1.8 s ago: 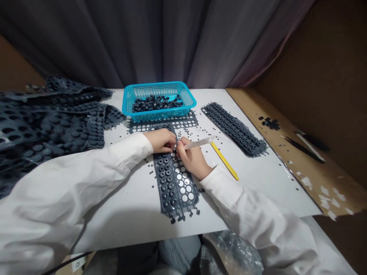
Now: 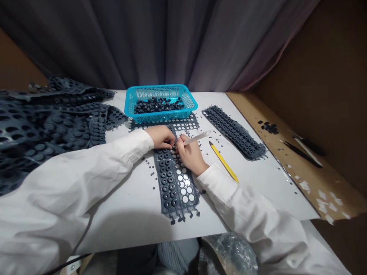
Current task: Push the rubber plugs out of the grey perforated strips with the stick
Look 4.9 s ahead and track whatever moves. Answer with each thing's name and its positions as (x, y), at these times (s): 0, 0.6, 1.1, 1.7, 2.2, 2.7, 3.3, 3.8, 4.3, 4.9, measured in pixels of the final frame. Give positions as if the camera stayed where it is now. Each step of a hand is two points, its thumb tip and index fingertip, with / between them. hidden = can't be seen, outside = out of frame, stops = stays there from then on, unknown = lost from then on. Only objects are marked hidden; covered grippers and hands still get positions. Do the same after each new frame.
white stick: (196, 138) (197, 133) (194, 134) (189, 133) (191, 135) stops
handful of black rubber plugs: hidden (154, 131) (166, 136) hidden hidden hidden hidden hidden hidden hidden
left hand: (171, 148)/(170, 148) (158, 126)/(160, 126) (172, 142)/(171, 140) (169, 142)/(170, 142) (169, 144)/(171, 142) (169, 144)/(171, 142) (170, 145)/(171, 142) (170, 144)/(171, 143) (172, 143)/(170, 144) (171, 141)/(170, 142)
right hand: (179, 139)/(179, 148) (179, 132)/(177, 141) (177, 134)/(177, 143) (175, 135)/(175, 141) (176, 135)/(177, 143) (178, 134)/(178, 144) (177, 134)/(177, 143) (177, 135)/(176, 143) (178, 135)/(178, 144) (178, 135)/(180, 144)

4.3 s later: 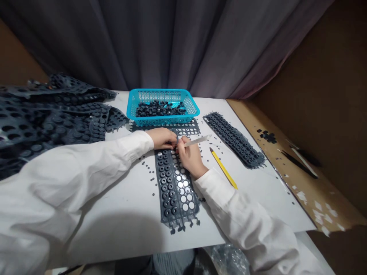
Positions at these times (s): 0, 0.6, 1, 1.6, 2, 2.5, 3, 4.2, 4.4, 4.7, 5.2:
white stick: (196, 141) (196, 141) (196, 141) (195, 142) (195, 141) (213, 155) (213, 166) (309, 137) (320, 134) (244, 132) (203, 133)
small black rubber plug: hidden hidden hidden hidden hidden (168, 130) (186, 136) hidden hidden hidden hidden
left hand: (173, 148)/(171, 149) (173, 146)/(171, 147) (172, 145)/(171, 145) (172, 142)/(171, 142) (165, 131)/(163, 130) (170, 132)/(170, 134) (184, 136)/(186, 140) (156, 102)/(155, 95) (165, 112)/(168, 108) (175, 145)/(179, 143) (177, 148)/(179, 146)
right hand: (180, 140)/(179, 149) (180, 140)/(181, 149) (180, 140)/(181, 149) (180, 140)/(182, 149) (180, 141)/(181, 149) (191, 136)/(184, 135) (188, 141)/(192, 139) unknown

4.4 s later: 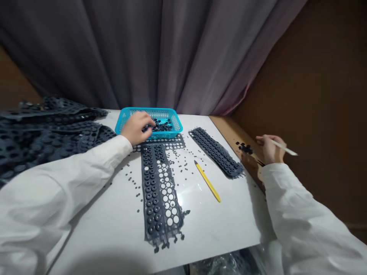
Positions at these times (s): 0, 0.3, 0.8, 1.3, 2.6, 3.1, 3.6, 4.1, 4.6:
white stick: (279, 145) (217, 147) (186, 148) (186, 149) (177, 152) (178, 151) (193, 152) (192, 152) (192, 156)
small black rubber plug: hidden hidden hidden hidden hidden hidden (158, 143) (158, 145) (161, 150)
left hand: (152, 129)/(155, 126) (162, 160)/(166, 157) (164, 163)/(166, 160) (164, 162)/(166, 160) (164, 161)/(164, 162) (162, 146)/(160, 146) (157, 141)/(160, 145) (157, 140)/(162, 149) (162, 144)/(164, 154)
right hand: (265, 133)/(264, 136) (195, 132)/(190, 134) (171, 149)/(171, 158) (172, 149)/(171, 158) (167, 151)/(166, 156) (168, 151)/(167, 157) (176, 147)/(173, 156) (174, 148)/(173, 156) (171, 147)/(169, 148)

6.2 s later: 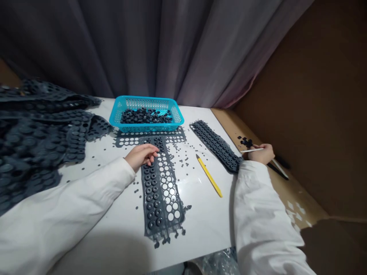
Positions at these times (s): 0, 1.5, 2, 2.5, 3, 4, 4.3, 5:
white stick: (252, 150) (295, 163) (200, 137) (189, 142) (185, 146) (175, 138) (176, 138) (183, 137)
left hand: (157, 151)/(158, 150) (162, 157)/(166, 149) (163, 152)/(163, 147) (163, 152)/(165, 148) (164, 150)/(163, 150) stops
right hand: (252, 149)/(259, 147) (300, 150)/(292, 152) (186, 131)/(186, 140) (173, 139)/(174, 148) (171, 142)/(173, 149) (166, 140)/(165, 142) (167, 140)/(167, 144) (169, 140)/(170, 146)

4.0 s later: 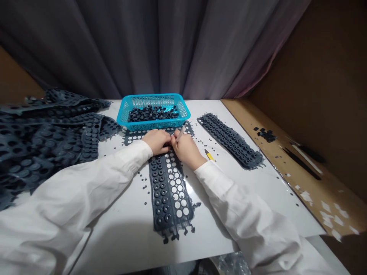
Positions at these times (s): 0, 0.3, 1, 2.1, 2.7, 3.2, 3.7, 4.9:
white stick: (181, 134) (182, 134) (189, 132) (178, 128) (185, 126) (187, 126) (181, 128) (180, 129)

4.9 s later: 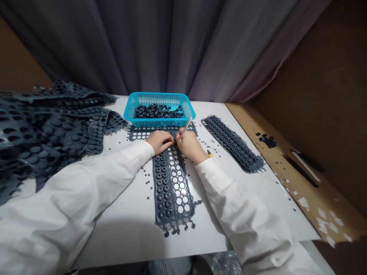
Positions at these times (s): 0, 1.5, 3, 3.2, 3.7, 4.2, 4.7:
white stick: (185, 128) (189, 129) (199, 127) (197, 128) (191, 131) (190, 131) (201, 128)
right hand: (178, 134)/(176, 137) (178, 134)/(178, 139) (181, 128)/(185, 135) (180, 129)/(183, 136) (180, 132)/(180, 137) (180, 132)/(179, 136) (183, 127)/(185, 134)

